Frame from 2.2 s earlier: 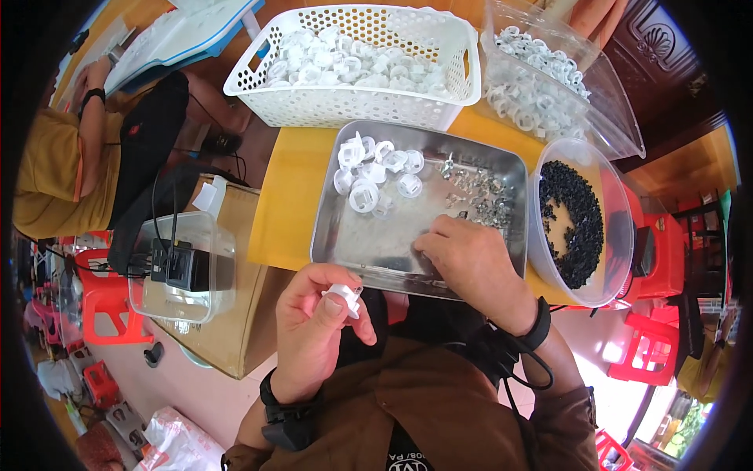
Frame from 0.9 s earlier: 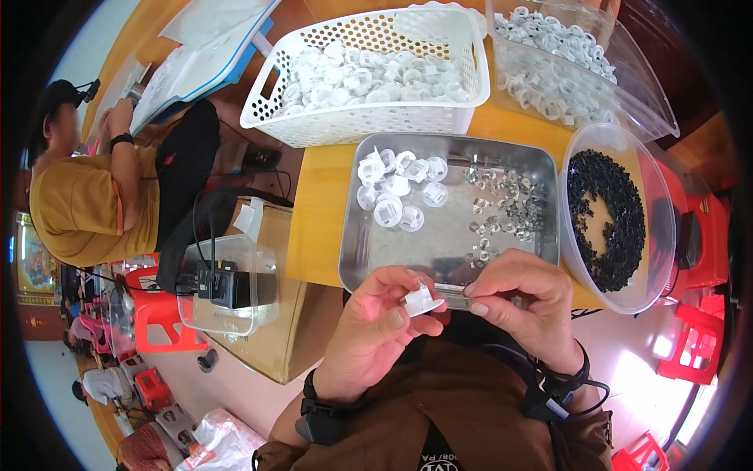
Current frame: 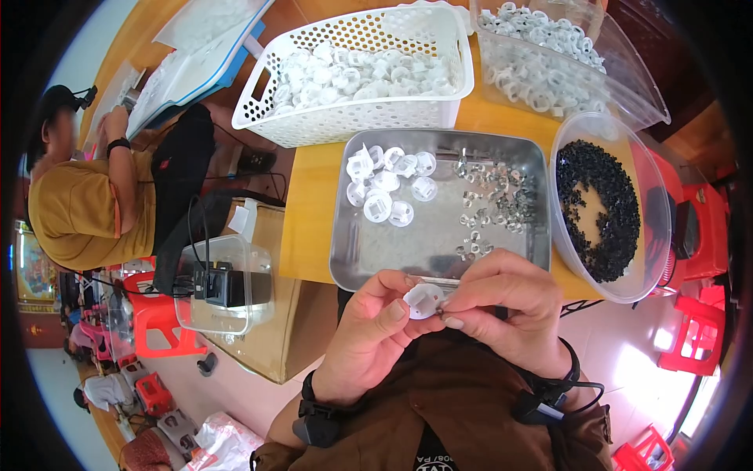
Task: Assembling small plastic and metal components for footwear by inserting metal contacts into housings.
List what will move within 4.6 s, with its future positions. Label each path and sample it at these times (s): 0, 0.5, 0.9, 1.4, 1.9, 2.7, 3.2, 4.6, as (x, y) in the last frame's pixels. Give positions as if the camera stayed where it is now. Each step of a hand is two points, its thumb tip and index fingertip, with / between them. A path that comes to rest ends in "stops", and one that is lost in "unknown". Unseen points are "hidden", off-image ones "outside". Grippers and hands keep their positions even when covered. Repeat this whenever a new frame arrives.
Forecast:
small metal contact: (442, 306) (429, 305) (427, 310) (429, 316) hidden hidden hidden hidden
left hand: (395, 298)/(412, 284) (404, 309)/(421, 273) (410, 312)/(427, 280) (413, 313)/(427, 289) (419, 315)/(430, 298) (420, 320)/(429, 292) (429, 323)/(434, 289) (418, 318)/(418, 283)
right hand: (450, 314)/(453, 301) (442, 314)/(442, 298) (439, 321)/(438, 306) (439, 324)/(439, 312) (447, 320)/(443, 309) (453, 325)/(443, 306) (445, 309)/(448, 295) (440, 319)/(438, 296)

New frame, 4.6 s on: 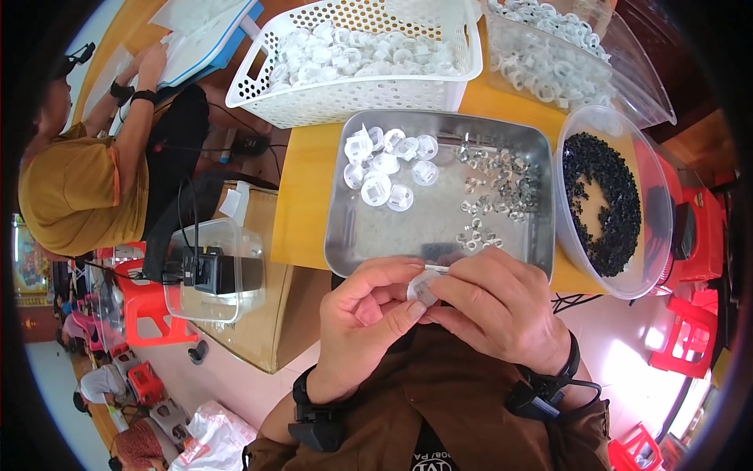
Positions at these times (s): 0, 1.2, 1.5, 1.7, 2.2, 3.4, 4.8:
round white plastic housing: (425, 288) (432, 300) (427, 303) (426, 303) (429, 303) (431, 297) (430, 307)
left hand: (418, 307)/(419, 270) (428, 318)/(431, 289) (421, 322)/(430, 282) (418, 321)/(431, 281) (421, 322)/(426, 281) (426, 318)/(427, 278) (422, 323)/(422, 285)
right hand: (441, 308)/(441, 284) (433, 301)/(441, 281) (437, 304)/(447, 282) (441, 302)/(448, 288) (449, 321)/(451, 297) (461, 314)/(446, 297) (454, 323)/(449, 304)

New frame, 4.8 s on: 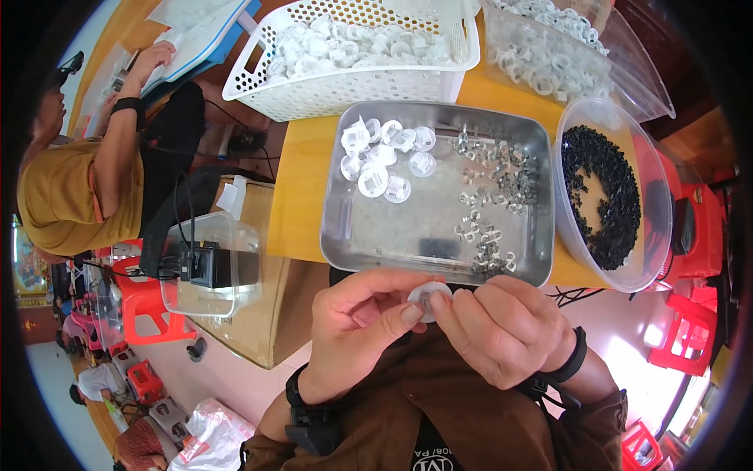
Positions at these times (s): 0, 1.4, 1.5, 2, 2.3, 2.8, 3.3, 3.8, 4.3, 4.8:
round white plastic housing: (428, 300) (425, 299) (429, 299) (415, 291) (413, 284) (420, 290) (416, 285) (427, 277) (466, 273) (456, 287)
tiny black plastic insert: hidden hidden hidden hidden hidden hidden hidden (603, 216) (563, 274) (482, 282)
left hand: (419, 317)/(420, 278) (428, 297)/(414, 256) (434, 299)/(414, 247) (422, 291)/(392, 230) (418, 286)/(400, 269) (421, 289)/(411, 273) (412, 279)/(407, 264) (412, 274)/(421, 256) (451, 275)/(451, 246) (455, 288)/(463, 273)
right hand: (453, 317)/(447, 297) (634, 246)/(641, 235) (634, 239)/(637, 225) (601, 228)/(586, 203) (615, 227)/(605, 214) (594, 224)/(595, 216) (593, 221)/(591, 213) (598, 222)/(601, 214) (561, 274)/(582, 276) (488, 286)/(509, 287)

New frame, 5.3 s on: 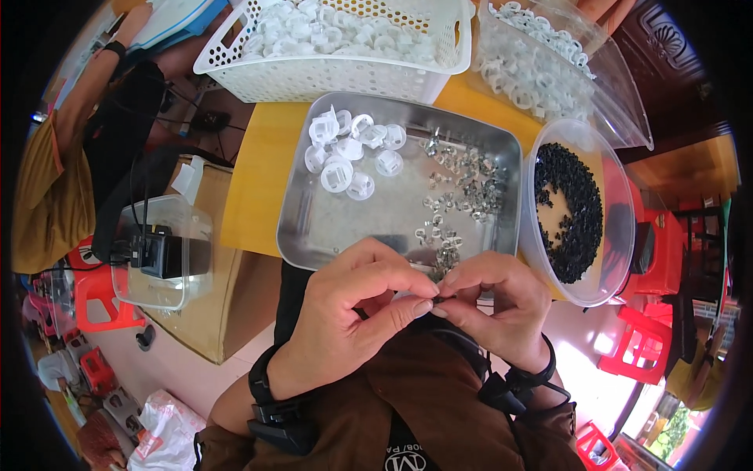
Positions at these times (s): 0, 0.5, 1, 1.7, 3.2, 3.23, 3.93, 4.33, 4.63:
round white plastic housing: (408, 299) (410, 306) (417, 299) (418, 303) (408, 295) (407, 293) (426, 294) (430, 297) (431, 291)
tiny black plastic insert: (438, 299) (430, 297) (436, 292) (429, 297) hidden hidden (424, 292) (418, 289) (414, 288)
left hand: (419, 302)/(424, 289) (413, 299)/(411, 294) (406, 313)/(412, 263) (399, 315)/(412, 276) (401, 305)/(411, 268) (399, 304)/(410, 266) (409, 304)/(410, 278) (415, 314)/(416, 293) (416, 311)/(413, 293)
right hand: (438, 304)/(450, 286) (434, 301)/(437, 287) (445, 296)/(450, 285) (441, 297)/(444, 287) (428, 288)/(433, 279) (427, 287)/(432, 277) (419, 298)/(443, 285) (413, 308)/(445, 295) (408, 302)/(432, 287)

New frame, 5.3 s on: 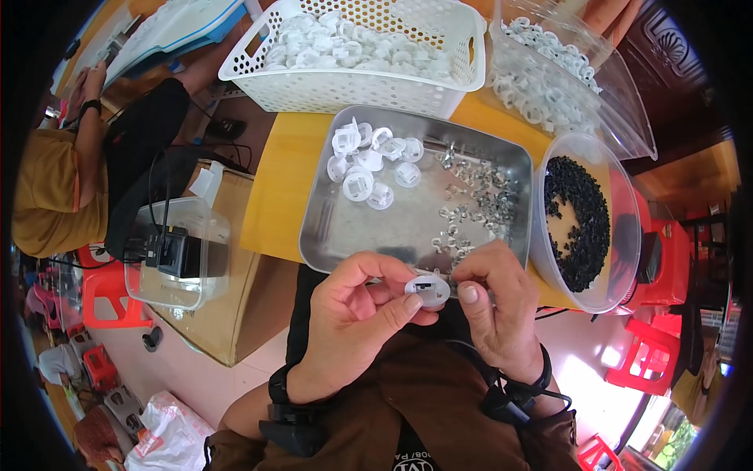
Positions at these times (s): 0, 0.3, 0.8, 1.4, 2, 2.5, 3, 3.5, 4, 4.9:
round white plastic housing: (427, 291) (420, 288) (427, 288) (419, 284) (424, 288) (430, 298) (431, 306) (430, 306) (430, 304) (411, 288)
tiny black plastic insert: (424, 286) (416, 281) (422, 285) (415, 278) (423, 283) hidden hidden hidden hidden (405, 281)
left hand: (419, 299)/(410, 275) (409, 294)/(404, 268) (416, 301)/(408, 274) (406, 283)/(407, 266) (404, 283)/(414, 269) (412, 290)/(428, 272) (421, 301)/(434, 280) (423, 303)/(433, 285) (414, 293)/(432, 287) (388, 280)/(406, 263)
right hand: (453, 282)/(462, 278) (454, 286)/(463, 280) (437, 287)/(447, 279) (436, 277)/(445, 270) (432, 282)/(440, 281) (444, 282)/(450, 291) (433, 294)/(438, 297) (430, 292)/(436, 296) (438, 286)/(447, 293) (436, 292)/(443, 289)

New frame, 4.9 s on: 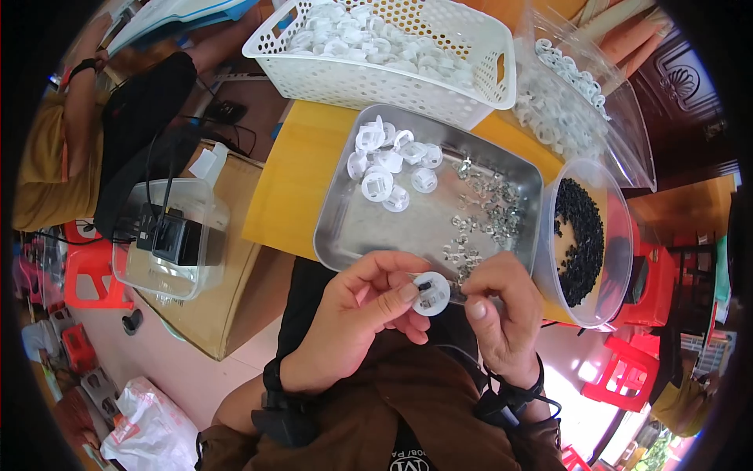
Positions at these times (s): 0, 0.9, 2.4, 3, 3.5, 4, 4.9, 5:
round white plastic housing: (429, 293) (440, 308) (492, 307) hidden hidden hidden hidden hidden
left hand: (409, 283)/(424, 268) (417, 301)/(435, 288) (363, 290)/(400, 312) (410, 326)/(415, 331) (446, 357)/(453, 355) (359, 333)/(362, 330) (306, 266)/(304, 256) (326, 270)/(323, 259)
right hand: (456, 299)/(463, 296) (461, 291)/(454, 286) (512, 304)/(514, 295) (585, 316)/(576, 297) (613, 372)/(558, 337) outside/(563, 459) (481, 356)/(477, 353) (457, 359)/(457, 356)

